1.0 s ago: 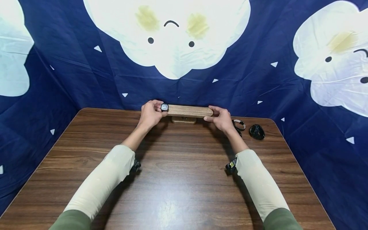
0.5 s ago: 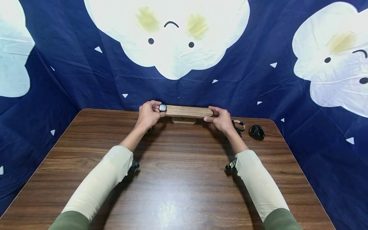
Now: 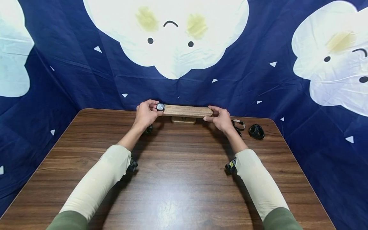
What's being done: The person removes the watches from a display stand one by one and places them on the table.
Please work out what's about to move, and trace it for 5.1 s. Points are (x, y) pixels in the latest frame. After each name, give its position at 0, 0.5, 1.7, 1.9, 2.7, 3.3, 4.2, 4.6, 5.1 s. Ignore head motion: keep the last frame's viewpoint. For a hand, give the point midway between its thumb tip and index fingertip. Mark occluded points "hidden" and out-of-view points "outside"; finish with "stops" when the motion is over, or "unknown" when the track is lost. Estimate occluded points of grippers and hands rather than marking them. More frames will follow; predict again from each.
black square-faced watch: (160, 107) (159, 106) (152, 106) (151, 106) (142, 106) (139, 109) (134, 111) (132, 115) (130, 118)
left hand: (155, 108) (154, 108) (147, 106) (146, 106) (137, 107) (133, 109) (129, 110) (127, 114) (125, 117)

